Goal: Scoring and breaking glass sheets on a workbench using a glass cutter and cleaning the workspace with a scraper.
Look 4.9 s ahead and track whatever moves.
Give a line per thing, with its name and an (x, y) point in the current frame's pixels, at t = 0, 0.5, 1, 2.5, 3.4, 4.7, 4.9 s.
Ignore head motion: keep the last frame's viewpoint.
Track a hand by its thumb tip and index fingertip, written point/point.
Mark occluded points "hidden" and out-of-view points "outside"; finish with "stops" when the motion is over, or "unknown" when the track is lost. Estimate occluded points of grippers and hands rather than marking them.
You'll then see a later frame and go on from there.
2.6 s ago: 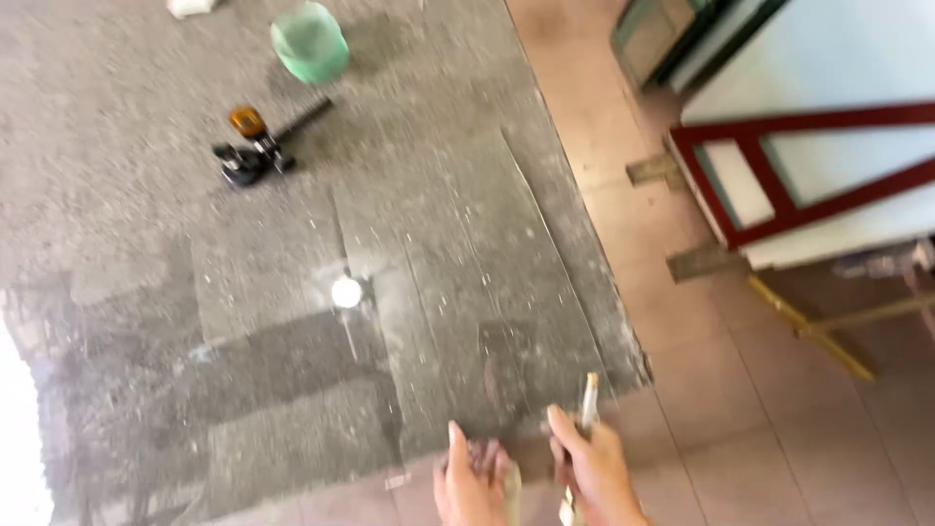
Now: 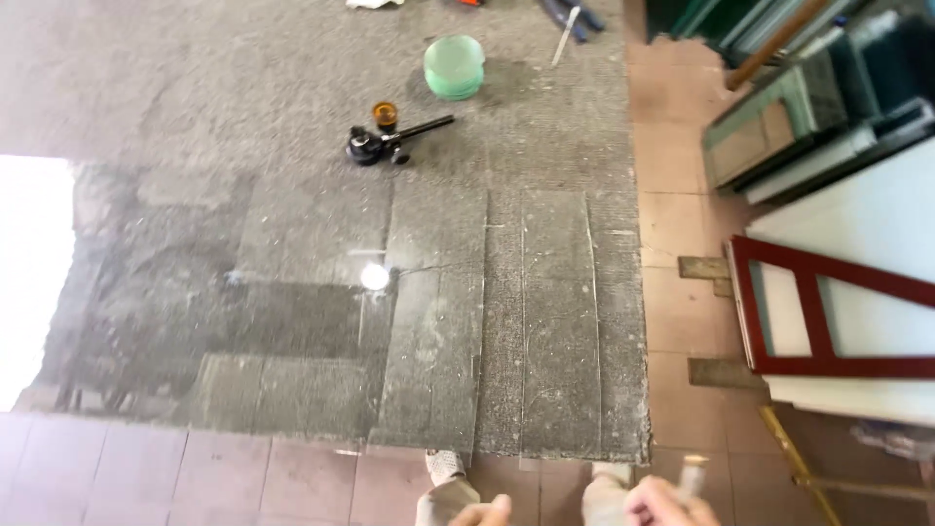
metal glass cutter with brass end: (687, 489) (692, 373) (695, 310) (662, 386) (697, 399) (619, 398) (615, 387)
narrow clear glass strip: (561, 324) (561, 324) (561, 324) (578, 343) (579, 331) (573, 336) (571, 345)

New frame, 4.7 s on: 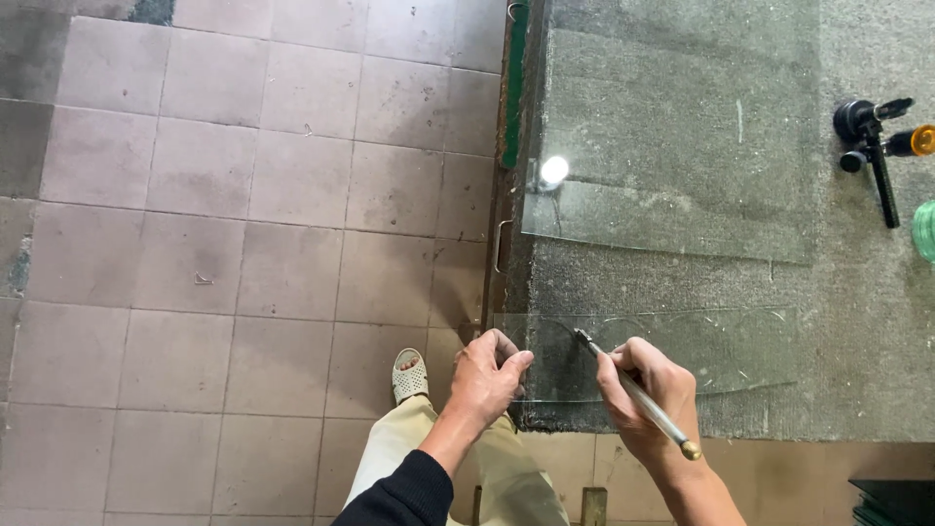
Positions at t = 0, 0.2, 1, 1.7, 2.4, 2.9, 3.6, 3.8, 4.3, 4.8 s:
metal glass cutter with brass end: (637, 394) (654, 390) (693, 433) outside outside outside outside outside outside outside
clear round glass piece: hidden hidden (489, 352) (849, 476) (866, 364) (828, 350) (815, 345) (815, 346) (860, 371) outside
left hand: (528, 356)/(517, 363) (521, 357)/(510, 366) (506, 364)/(494, 376) (893, 462)/(882, 455) (879, 358)/(859, 351) (829, 350)/(827, 308) (830, 353)/(824, 307) (831, 350)/(822, 305) (876, 365)/(861, 337) outside
right hand: (601, 358)/(622, 384) (623, 363)/(619, 379) (664, 408)/(645, 387) (896, 475)/(904, 498) outside outside outside outside outside outside

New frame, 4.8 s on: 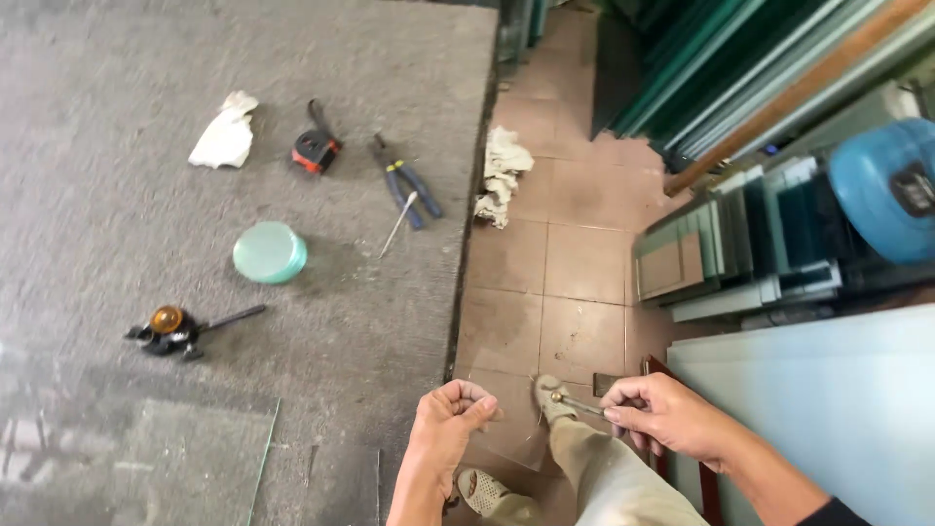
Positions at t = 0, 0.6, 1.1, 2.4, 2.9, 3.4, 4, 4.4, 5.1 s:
metal glass cutter with brass end: (602, 412) (657, 396) (682, 338) (668, 337) (583, 360) (504, 380) (369, 441) outside outside
narrow clear glass strip: (336, 489) (336, 489) (336, 489) (336, 489) (336, 489) (336, 489) outside outside outside
clear round glass piece: (500, 416) (565, 410) (581, 349) (547, 313) (373, 351) (353, 317) stops
left hand: (495, 400)/(490, 405) (557, 383)/(557, 389) (580, 347)/(580, 348) (556, 329)/(541, 323) (374, 353)/(359, 349) outside outside outside outside
right hand: (606, 413)/(607, 424) (658, 393)/(663, 404) (681, 340)/(681, 350) (660, 336)/(665, 346) unknown

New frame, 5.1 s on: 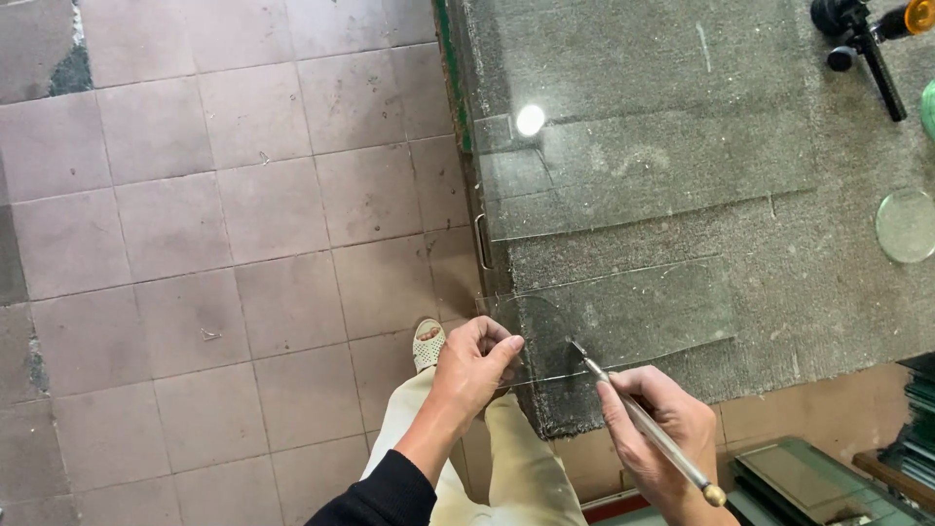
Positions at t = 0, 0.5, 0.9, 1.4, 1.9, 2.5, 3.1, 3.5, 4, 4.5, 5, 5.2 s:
metal glass cutter with brass end: (646, 422) (632, 419) (634, 419) (630, 417) (655, 430) (613, 356) (606, 375) (634, 378) (634, 379) (716, 464) outside outside
narrow clear glass strip: (611, 319) (611, 318) (609, 318) (606, 319) (610, 326) (592, 330) (595, 326) (586, 330) (619, 315) stops
clear round glass piece: hidden hidden hidden hidden hidden hidden hidden hidden (469, 354) (619, 438) (864, 523) (886, 510)
left hand: (519, 340)/(513, 347) (520, 339)/(516, 344) (518, 338)/(516, 342) (519, 338)/(516, 343) (520, 341)/(518, 348) (511, 349)/(510, 353) (510, 347)/(510, 349) (490, 348)/(490, 355) (466, 350)/(465, 356) (631, 404)/(625, 413) outside/(879, 515) (883, 502)/(881, 507)
right hand: (602, 388)/(606, 398) (594, 380)/(609, 402) (595, 379)/(608, 400) (592, 379)/(606, 401) (613, 391)/(623, 414) (573, 326)/(587, 344) (573, 343)/(593, 362) (659, 387)/(642, 311) (658, 386)/(636, 313) (688, 447)/(657, 431) outside outside

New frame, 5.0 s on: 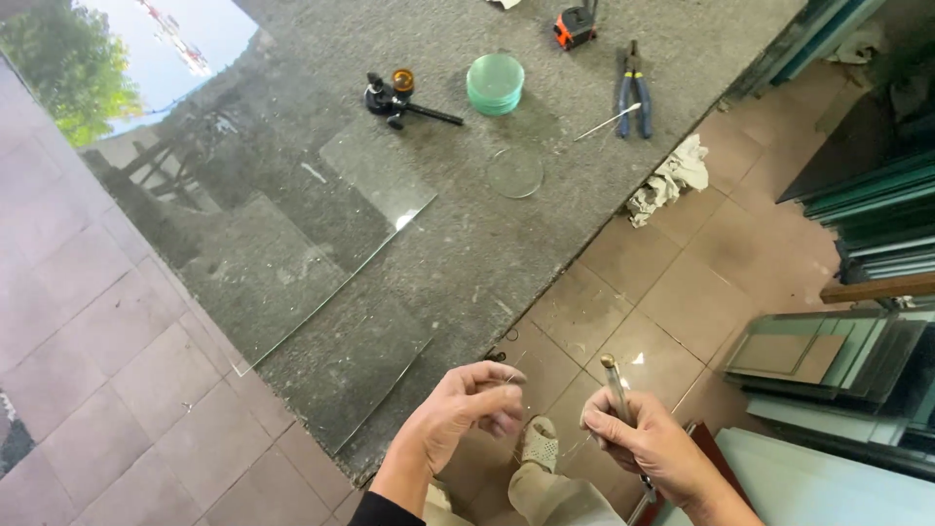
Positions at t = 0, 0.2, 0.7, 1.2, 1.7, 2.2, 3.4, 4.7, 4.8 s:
metal glass cutter with brass end: (625, 416) (662, 392) (734, 365) (789, 360) (767, 386) (765, 364) (568, 286) (528, 266) (525, 268)
clear round glass piece: (504, 402) (550, 376) (636, 356) (684, 321) (682, 326) (676, 327) (459, 257) (470, 261) (469, 258)
left hand: (516, 392)/(520, 388) (545, 372)/(542, 377) (631, 347)/(632, 352) (667, 327)/(668, 329) (671, 325)/(663, 327) (669, 326)/(655, 331) (457, 248)/(430, 230) (472, 257)/(436, 236) (472, 254)/(436, 235)
right hand: (583, 412)/(593, 432) (629, 378)/(630, 394) (733, 381)/(741, 406) (786, 390)/(779, 396) (759, 400)/(753, 403) (755, 372)/(734, 372) (535, 278)/(536, 279) (501, 253)/(508, 259) (502, 259)/(513, 265)

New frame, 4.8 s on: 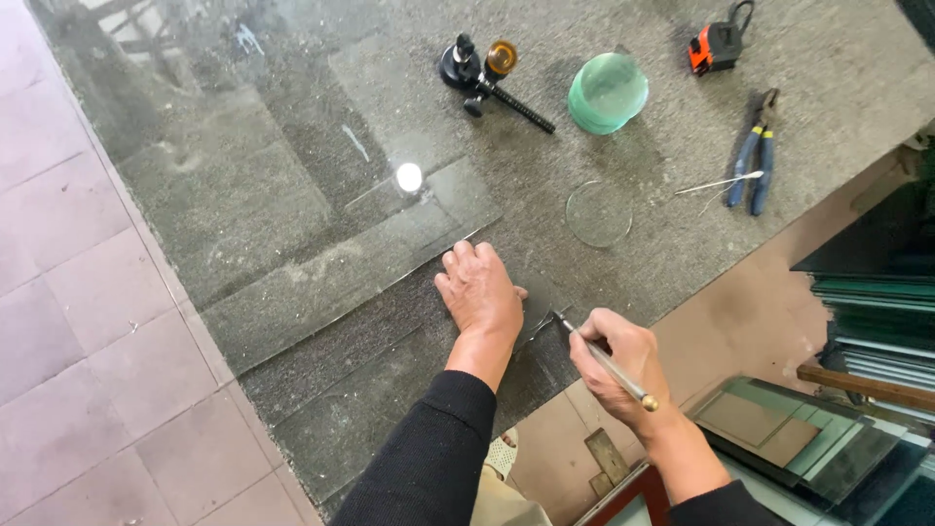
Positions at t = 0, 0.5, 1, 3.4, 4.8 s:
metal glass cutter with brass end: (605, 361) (707, 471) outside (622, 434) (370, 519)
clear round glass piece: (519, 300) (579, 350) (693, 463) (604, 218) (604, 218)
left hand: (523, 296)/(488, 264) (591, 354)/(582, 357) (699, 454)/(695, 454) outside (294, 457)/(286, 475)
right hand: (578, 338)/(591, 353) (695, 474)/(693, 478) outside (583, 450)/(580, 444) (332, 500)/(338, 494)

